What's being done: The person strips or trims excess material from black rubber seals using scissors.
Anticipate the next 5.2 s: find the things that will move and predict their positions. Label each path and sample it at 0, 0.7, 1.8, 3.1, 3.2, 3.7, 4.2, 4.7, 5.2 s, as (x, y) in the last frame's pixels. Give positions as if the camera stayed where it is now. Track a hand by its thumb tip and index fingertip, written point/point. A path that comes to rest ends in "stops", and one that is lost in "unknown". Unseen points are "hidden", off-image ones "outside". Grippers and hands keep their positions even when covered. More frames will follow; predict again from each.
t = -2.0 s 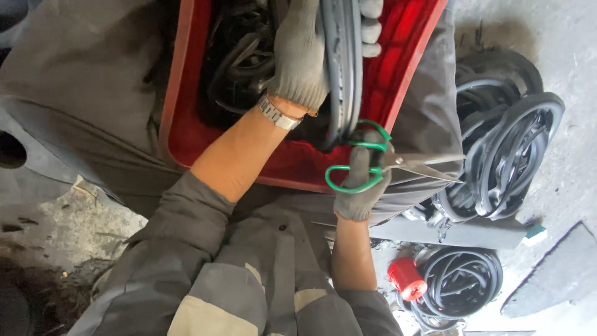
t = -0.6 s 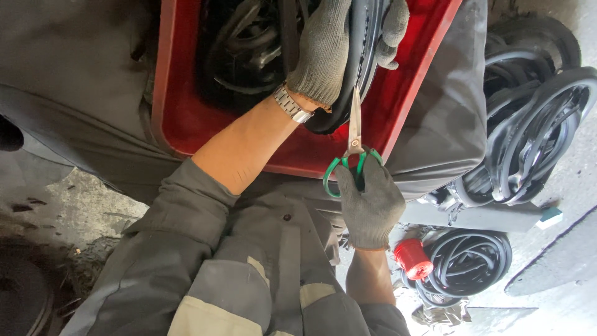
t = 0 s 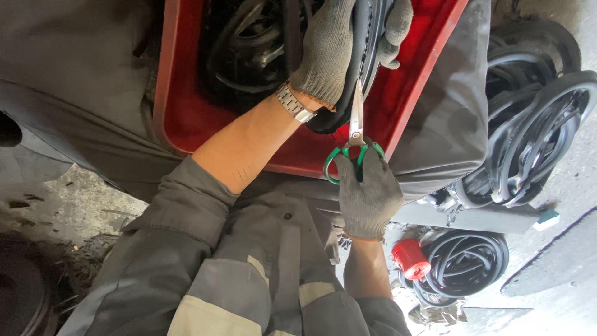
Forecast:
green-handled scissors: (356, 135) (360, 127) (407, 126) (365, 128) (365, 128) (369, 117) (419, 126) (363, 120) (366, 116)
coiled black rubber seal: (364, 51) (367, 52) (373, 52) (372, 54) (374, 54) (385, 52) (375, 56) (371, 52) (369, 52)
left hand: outside/(381, 15) outside/(372, 21) outside/(393, 42) outside/(398, 26) outside/(399, 29) outside/(417, 31) outside/(424, 6) outside/(401, 13) outside/(394, 23)
right hand: (338, 155)/(363, 140) (340, 146)/(366, 133) (394, 141)/(392, 124) (346, 149)/(372, 138) (347, 147)/(370, 143) (349, 139)/(369, 135) (415, 146)/(403, 127) (344, 140)/(374, 127) (351, 135)/(376, 127)

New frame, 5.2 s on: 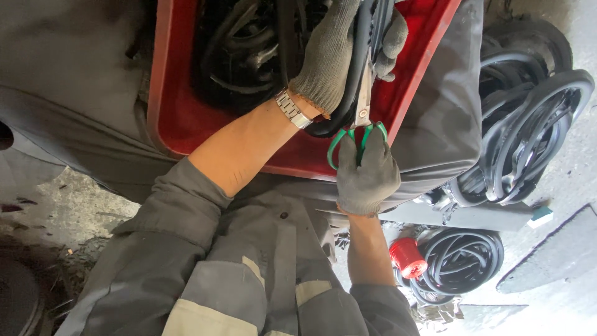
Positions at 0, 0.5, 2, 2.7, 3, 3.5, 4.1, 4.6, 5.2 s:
green-handled scissors: (363, 115) (385, 141) (359, 130) (378, 121) (378, 131) (366, 119) (372, 114) (372, 118) (370, 122)
coiled black rubber seal: (365, 51) (371, 55) (359, 57) (375, 60) (367, 60) (372, 57) (372, 59) (375, 57) (369, 55)
left hand: outside/(389, 22) outside/(396, 18) outside/(376, 12) outside/(400, 39) outside/(398, 13) stops
right hand: (348, 135)/(372, 126) (376, 163)/(374, 144) (342, 149)/(372, 136) (373, 141)/(383, 127) (366, 156)/(380, 140) (346, 140)/(382, 125) (360, 140)/(380, 123) (359, 139)/(387, 121) (354, 145)/(380, 134)

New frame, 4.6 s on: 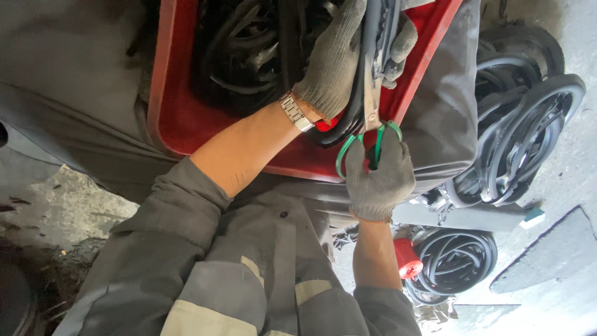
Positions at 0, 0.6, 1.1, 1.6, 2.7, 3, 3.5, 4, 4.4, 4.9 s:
green-handled scissors: (371, 118) (369, 122) (370, 118) (369, 116) (358, 140) (361, 135) (362, 135) (362, 131) (364, 124) (406, 118)
coiled black rubber seal: (375, 58) (369, 56) (369, 56) (369, 56) (358, 60) (360, 59) (361, 61) (363, 59) (362, 56) (378, 60)
left hand: outside/(400, 20) outside/(400, 15) outside/(391, 22) outside/(395, 21) outside/(381, 23) outside/(383, 30) outside/(384, 25) outside/(385, 26) outside/(383, 27) (356, 2)/(413, 22)
right hand: (359, 139)/(386, 121) (353, 145)/(379, 133) (353, 141)/(382, 129) (352, 138)/(383, 126) (353, 164)/(359, 150) (347, 156)/(374, 146) (346, 157)/(373, 147) (345, 152)/(375, 140) (347, 145)/(379, 132) (395, 144)/(410, 130)

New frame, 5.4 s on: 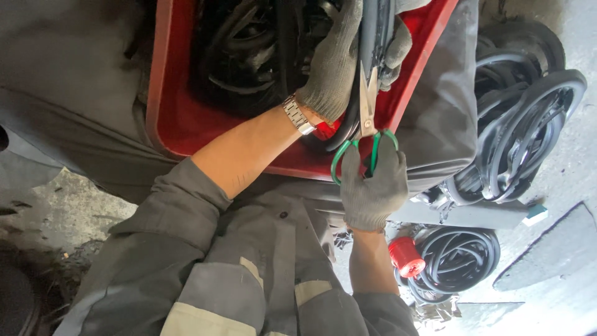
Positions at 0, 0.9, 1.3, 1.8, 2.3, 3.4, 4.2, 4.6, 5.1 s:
green-handled scissors: (367, 124) (377, 116) (394, 104) (365, 140) (346, 138) (349, 124) (360, 121) (351, 133) (347, 130)
coiled black rubber seal: (374, 58) (372, 60) (374, 59) (357, 67) (340, 47) stops
left hand: outside/(392, 46) outside/(394, 41) outside/(385, 16) outside outside outside stops
right hand: (354, 146)/(384, 130) (373, 140)/(374, 125) (389, 121)/(382, 108) (361, 150)/(357, 139) (337, 163)/(354, 148) (340, 146)/(361, 126) (351, 144)/(367, 125) (343, 155)/(364, 138) (336, 152)/(362, 133)

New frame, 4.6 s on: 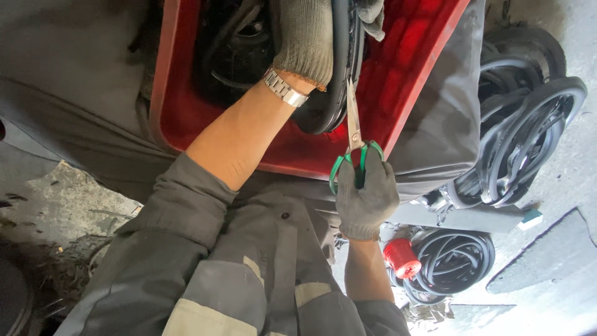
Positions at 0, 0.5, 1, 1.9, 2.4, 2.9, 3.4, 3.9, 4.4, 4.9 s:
green-handled scissors: (355, 138) (351, 134) (350, 130) (350, 128) (350, 128) (359, 134) (353, 132) (353, 129) (352, 124) (370, 107)
left hand: outside outside/(350, 0) outside/(350, 2) outside/(350, 2) outside/(351, 6) outside/(355, 5) outside/(353, 10) outside/(354, 9) outside/(349, 9) outside/(365, 19)
right hand: (347, 160)/(368, 143) (339, 156)/(367, 138) (338, 150)/(366, 136) (337, 150)/(362, 135) (339, 150)/(364, 135) (350, 156)/(370, 136) (342, 153)/(367, 135) (341, 151)/(368, 134) (341, 148)/(368, 131) (358, 134)/(381, 120)

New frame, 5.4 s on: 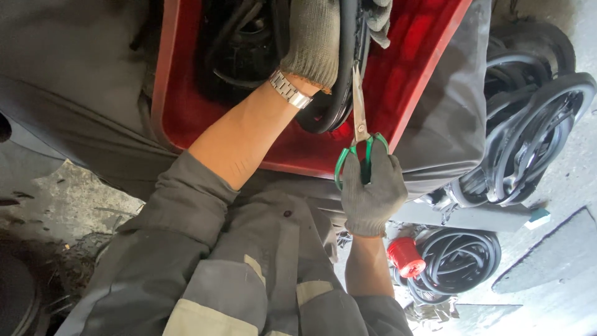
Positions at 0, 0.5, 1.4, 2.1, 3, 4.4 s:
green-handled scissors: (361, 130) (361, 126) (370, 105) (367, 132) (360, 112) (359, 129)
left hand: outside/(364, 10) outside/(364, 12) outside/(384, 17) outside/(375, 4) stops
right hand: (351, 155)/(375, 135) (348, 150)/(376, 133) (357, 129)/(387, 114) (354, 155)/(366, 143) (346, 135)/(374, 120) (348, 151)/(370, 137)

